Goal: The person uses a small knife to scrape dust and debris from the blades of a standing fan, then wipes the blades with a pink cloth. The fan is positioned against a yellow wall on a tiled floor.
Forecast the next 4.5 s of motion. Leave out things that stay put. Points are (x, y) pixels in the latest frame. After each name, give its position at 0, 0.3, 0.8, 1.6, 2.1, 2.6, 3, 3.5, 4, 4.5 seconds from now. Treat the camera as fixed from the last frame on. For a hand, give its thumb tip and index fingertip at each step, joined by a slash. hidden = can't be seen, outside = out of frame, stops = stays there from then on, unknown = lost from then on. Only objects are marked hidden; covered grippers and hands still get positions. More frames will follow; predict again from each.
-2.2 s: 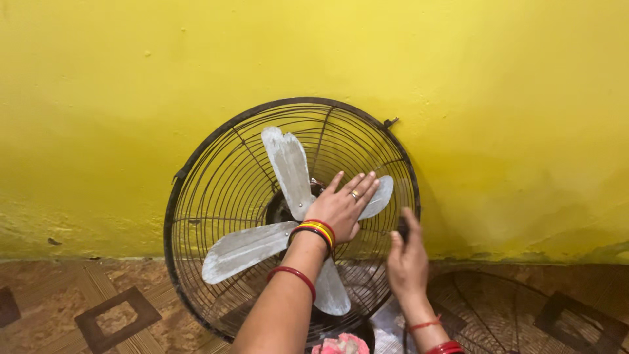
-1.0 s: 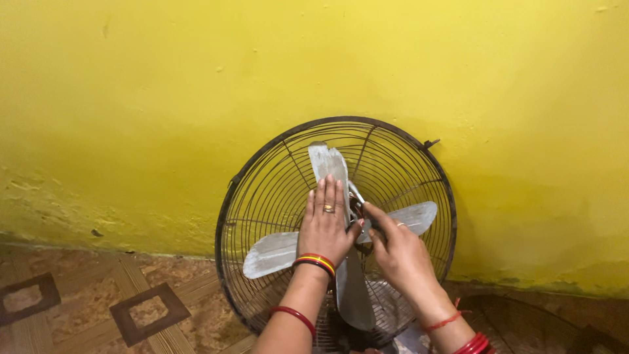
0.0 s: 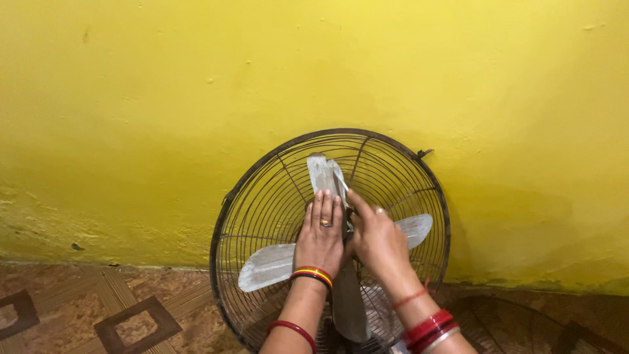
small black-handled knife: (347, 190) (345, 205) (331, 181) (331, 181) (333, 192) (329, 169) (330, 186) (333, 177) (335, 186) (334, 171)
left hand: (341, 228)/(334, 194) (355, 232)/(334, 194) (345, 227)/(333, 195) (344, 226)/(337, 195) (346, 226)/(338, 193) (354, 228)/(339, 195) (348, 225)/(339, 194) (357, 231)/(339, 193) (350, 225)/(338, 190) (354, 229)/(336, 193)
right hand: (355, 220)/(352, 194) (353, 230)/(346, 201) (345, 210)/(339, 185) (348, 215)/(339, 190) (346, 212)/(337, 187) (341, 201)/(334, 177) (348, 220)/(338, 192) (347, 206)/(340, 181) (347, 212)/(340, 185) (350, 202)/(340, 176)

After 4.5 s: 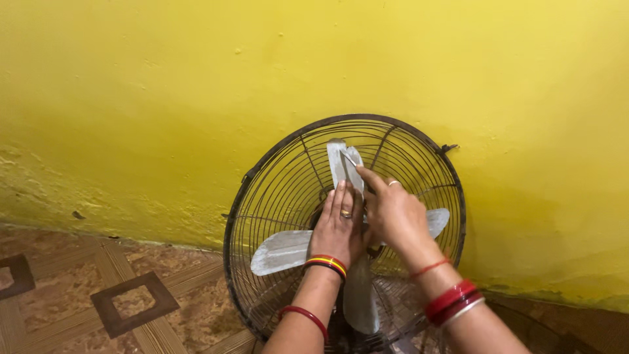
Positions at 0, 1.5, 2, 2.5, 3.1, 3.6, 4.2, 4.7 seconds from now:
small black-handled knife: (356, 166) (403, 235) (405, 242) (396, 253) (399, 246) (411, 244) (391, 250) (398, 279)
left hand: (368, 228)/(353, 190) (374, 226)/(352, 189) (377, 246)/(355, 182) (375, 244)/(353, 181) (374, 243)/(353, 181) (375, 244)/(355, 182) (374, 231)/(364, 181) (388, 243)/(394, 203)
right hand: (369, 200)/(362, 172) (402, 258)/(411, 235) (399, 265)/(410, 244) (391, 265)/(398, 243) (395, 263)/(399, 240) (407, 260)/(419, 234) (388, 268)/(403, 242) (399, 298)/(406, 281)

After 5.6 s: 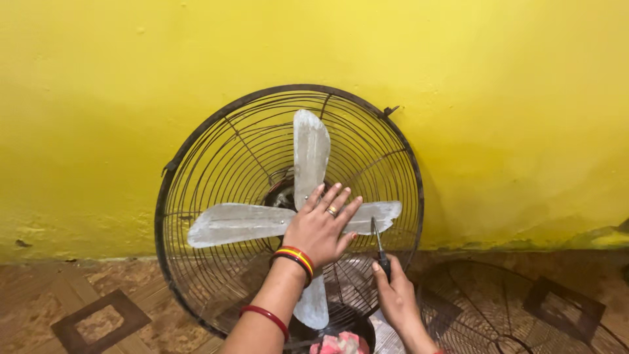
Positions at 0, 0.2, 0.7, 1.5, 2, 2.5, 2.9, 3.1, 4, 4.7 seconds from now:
small black-handled knife: (380, 251) (380, 250) (382, 254) (372, 243) (340, 215) (342, 201) (352, 202) (345, 205) (361, 165) (349, 195)
left hand: (356, 234)/(359, 194) (351, 226)/(357, 196) (346, 224)/(355, 204) (345, 234)/(309, 173) (344, 233)/(305, 175) (347, 233)/(305, 178) (347, 236)/(309, 178) stops
right hand: (376, 262)/(380, 256) (376, 265)/(379, 261) (380, 268)/(380, 264) (369, 269)/(382, 246) (347, 235)/(349, 212) (350, 220)/(349, 195) (356, 220)/(358, 199) (355, 219)/(354, 200) (365, 183)/(367, 164) (355, 206)/(353, 186)

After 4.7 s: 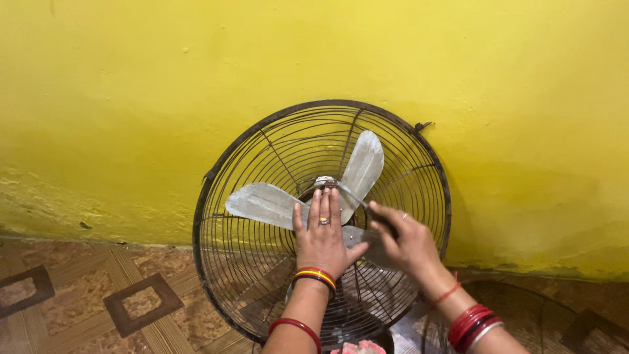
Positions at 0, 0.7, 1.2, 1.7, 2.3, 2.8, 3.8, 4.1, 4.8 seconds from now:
small black-handled knife: (367, 207) (380, 201) (387, 202) (384, 207) (387, 225) (373, 240) (363, 240) (364, 243) (362, 232)
left hand: (368, 246)/(330, 188) (371, 244)/(329, 187) (371, 246)/(332, 186) (369, 248)/(335, 188) (367, 248)/(339, 189) (364, 248)/(339, 189) (357, 243)/(318, 190) stops
right hand: (372, 219)/(371, 199) (385, 215)/(388, 195) (392, 221)/(393, 203) (392, 228)/(393, 206) (395, 248)/(392, 225) (386, 258)/(379, 234) (382, 263)/(373, 236) (382, 264)/(373, 238) (376, 255)/(368, 226)

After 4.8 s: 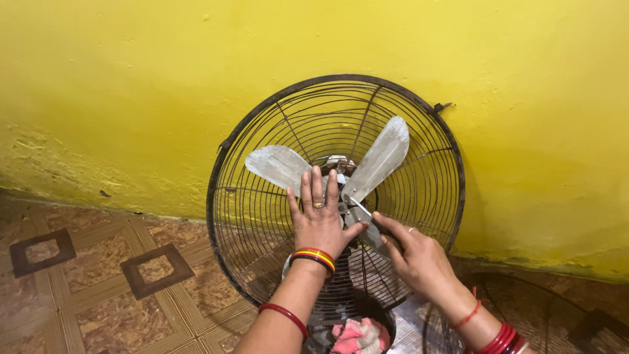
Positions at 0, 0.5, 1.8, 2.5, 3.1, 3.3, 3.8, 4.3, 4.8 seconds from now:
small black-handled knife: (371, 216) (370, 215) (353, 222) (351, 223) (353, 221) (354, 223) (358, 229) (358, 237) (358, 237)
left hand: (365, 228)/(329, 172) (365, 228)/(330, 171) (367, 226)/(327, 173) (367, 221)/(328, 172) (353, 216)/(331, 173) (354, 212)/(332, 171) (358, 231)/(331, 173) (360, 229)/(331, 172) (366, 233)/(332, 170)
right hand: (384, 239)/(377, 210) (385, 241)/(378, 213) (354, 258)/(359, 234) (352, 252)/(358, 226) (353, 250)/(362, 225) (354, 252)/(361, 227) (359, 258)/(364, 230) (359, 266)/(362, 242) (366, 272)/(366, 242)

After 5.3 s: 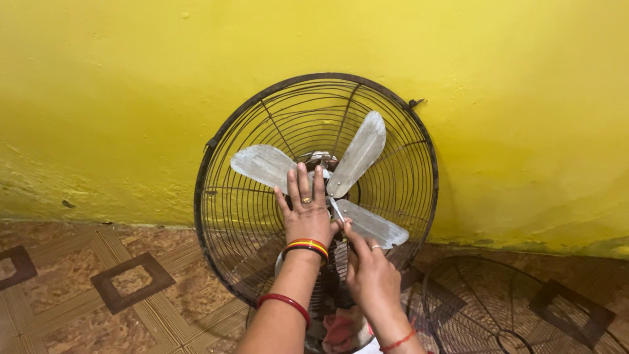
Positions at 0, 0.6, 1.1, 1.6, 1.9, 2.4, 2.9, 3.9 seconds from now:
small black-handled knife: (343, 222) (348, 228) (357, 219) (364, 220) (364, 215) (377, 211) (373, 208) (372, 206)
left hand: (348, 222)/(315, 167) (343, 225)/(317, 167) (340, 233)/(336, 172) (356, 224)/(328, 176) (355, 229)/(332, 175) (356, 231)/(337, 169) (356, 229)/(354, 170) (358, 224)/(356, 170)
right hand: (351, 258)/(350, 229) (354, 258)/(357, 232) (363, 242)/(367, 217) (368, 238)/(371, 216) (369, 234)/(372, 215) (376, 231)/(383, 211) (371, 234)/(380, 208) (371, 229)/(378, 205)

